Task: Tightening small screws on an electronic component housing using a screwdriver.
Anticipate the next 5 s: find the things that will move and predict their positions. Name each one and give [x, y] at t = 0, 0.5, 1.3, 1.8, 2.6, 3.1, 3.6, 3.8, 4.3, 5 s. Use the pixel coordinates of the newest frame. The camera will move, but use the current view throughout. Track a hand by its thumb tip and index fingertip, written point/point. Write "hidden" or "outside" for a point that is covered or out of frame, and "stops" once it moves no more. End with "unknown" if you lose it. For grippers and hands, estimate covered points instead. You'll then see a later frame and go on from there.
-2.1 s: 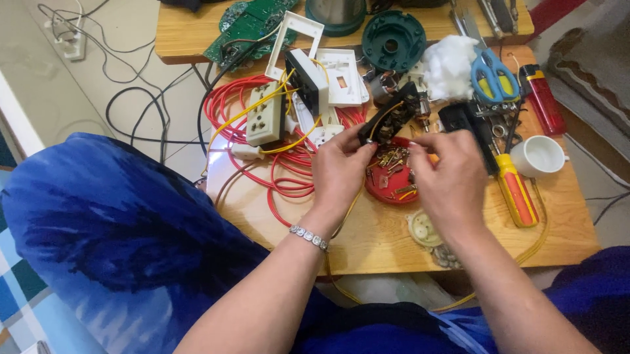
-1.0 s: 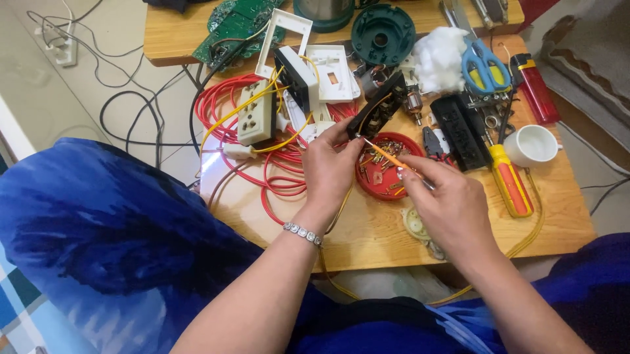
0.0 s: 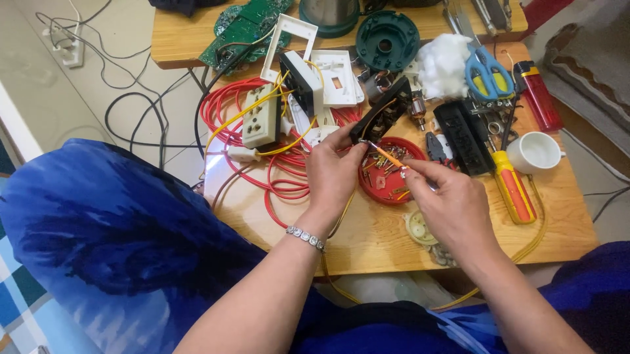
small orange screwdriver: [396, 162] [395, 162] [393, 163] [396, 164] [394, 163] [393, 162] [393, 172] [387, 166] stops
right hand: [407, 177]/[405, 167] [405, 176]/[404, 167] [406, 174]/[403, 168] [404, 175]/[404, 166] [405, 177]/[407, 170] [408, 169]/[403, 168] [397, 186]/[397, 178] [400, 177]/[396, 177] [392, 179]/[386, 165] [391, 180]/[381, 163]

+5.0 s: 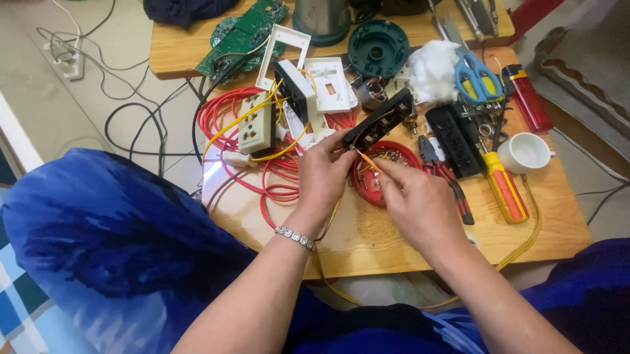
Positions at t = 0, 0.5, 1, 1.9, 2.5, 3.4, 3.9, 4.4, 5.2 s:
black power strip housing with yellow cord: [380, 120] [381, 124] [382, 127] [369, 98] [363, 102] [365, 98] [363, 103] stops
small orange screwdriver: [375, 166] [377, 172] [371, 169] [385, 157] [410, 153] [429, 152] [440, 151] [440, 151] hidden
left hand: [357, 159]/[353, 130] [354, 160]/[352, 131] [356, 162]/[354, 134] [355, 145]/[345, 113] [354, 145]/[335, 114] [352, 147]/[338, 108] [353, 150]/[340, 110] [353, 152]/[343, 109] [356, 153]/[345, 112]
right hand: [383, 180]/[374, 164] [384, 170]/[380, 175] [378, 177]/[372, 169] [395, 172]/[385, 161] [410, 166]/[405, 150] [417, 175]/[395, 180] [398, 184]/[371, 173] [406, 174]/[378, 157] [409, 163]/[386, 147]

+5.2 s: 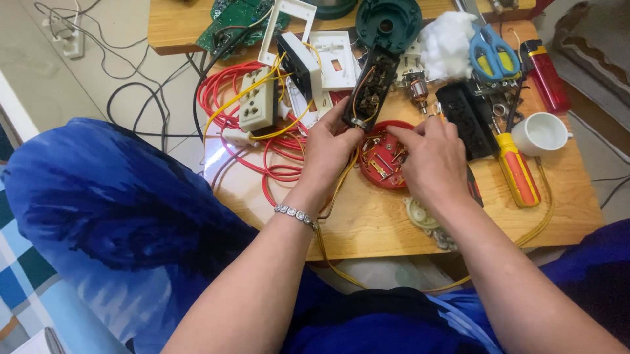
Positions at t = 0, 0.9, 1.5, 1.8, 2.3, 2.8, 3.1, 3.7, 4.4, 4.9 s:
black power strip housing with yellow cord: [372, 88] [371, 88] [372, 87] [371, 89] [374, 89] [368, 86] [363, 84] [361, 83] [358, 82] [356, 76]
left hand: [362, 138]/[351, 96] [363, 137]/[350, 96] [361, 139]/[350, 97] [363, 138]/[351, 97] [356, 124]/[344, 100] [341, 108]/[342, 98] [337, 106]/[343, 99] [337, 105]/[342, 97] [336, 106]/[339, 96] [347, 110]/[345, 97]
right hand: [416, 151]/[392, 134] [437, 144]/[413, 139] [439, 146]/[418, 137] [421, 141]/[416, 128] [424, 140]/[416, 130] [419, 141]/[409, 132] [417, 144]/[408, 135] [417, 146]/[407, 139] [415, 145]/[405, 138] [361, 135]/[366, 142]

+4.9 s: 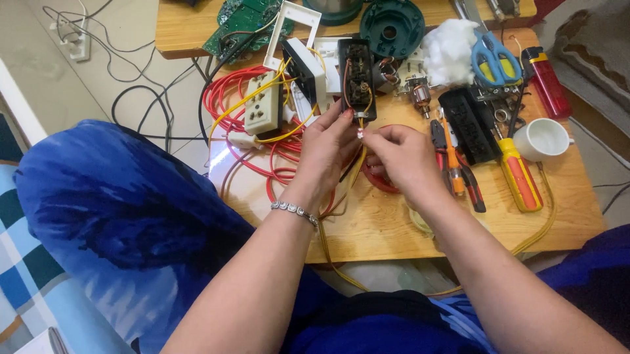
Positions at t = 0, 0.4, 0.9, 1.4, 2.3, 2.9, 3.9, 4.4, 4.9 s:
black power strip housing with yellow cord: [357, 79] [354, 71] [362, 72] [365, 51] [396, 59] [391, 60] [372, 84] [375, 92] [382, 99]
small orange screwdriver: [451, 154] [451, 154] [451, 154] [451, 154] [451, 154] [451, 154] [448, 145] [443, 140] [448, 117]
left hand: [348, 112]/[346, 99] [351, 112]/[347, 97] [353, 110]/[348, 99] [367, 110]/[362, 85] [379, 125]/[374, 95] [377, 128]/[369, 96] [355, 130]/[349, 99] [356, 134]/[353, 109] [361, 136]/[362, 112]
right hand: [362, 136]/[367, 143] [366, 135]/[363, 134] [367, 128]/[370, 125] [378, 121]/[380, 113] [378, 125]/[376, 116] [376, 128]/[375, 118] [444, 159]/[460, 156] [447, 158]/[456, 158] [458, 134]/[455, 124]

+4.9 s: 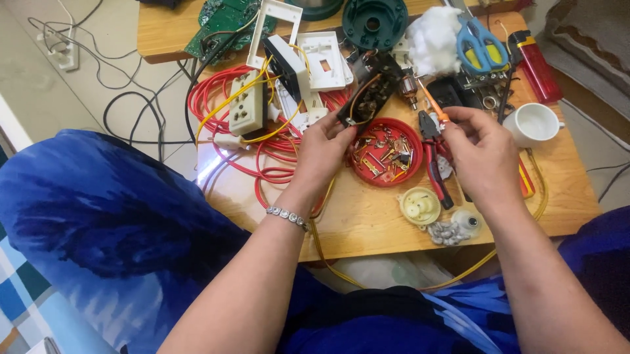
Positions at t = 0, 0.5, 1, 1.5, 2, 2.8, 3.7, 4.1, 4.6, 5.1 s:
small orange screwdriver: [438, 110] [423, 137] [431, 143] [427, 144] [427, 144] [433, 126] hidden hidden hidden [442, 150]
right hand: [449, 127]/[447, 116] [442, 145]/[441, 139] [451, 148]/[451, 150] [445, 150]/[444, 149] [445, 150]/[446, 150] [449, 131]/[452, 131] [402, 143]/[411, 140] [375, 155]/[375, 150] [443, 142]/[452, 139] [448, 166]/[455, 149]

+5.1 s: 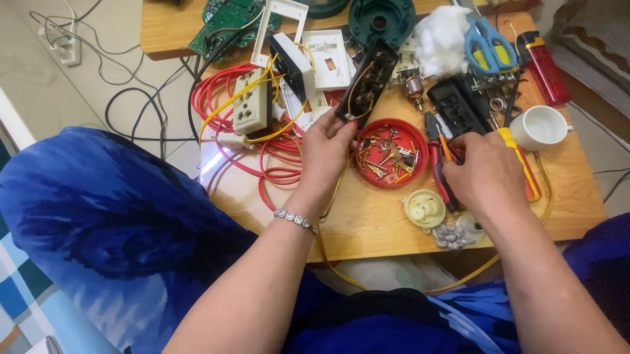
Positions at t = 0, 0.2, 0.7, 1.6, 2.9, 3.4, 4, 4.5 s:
small orange screwdriver: [446, 149] [453, 147] [405, 152] [406, 146] [414, 145] [417, 145] [388, 131] [385, 136]
right hand: [452, 166]/[459, 149] [450, 162]/[463, 151] [419, 161]/[414, 150] [420, 155]/[417, 146] [427, 150]/[425, 144] [431, 148]/[428, 145] [400, 147]/[393, 129] [400, 149]/[393, 135]

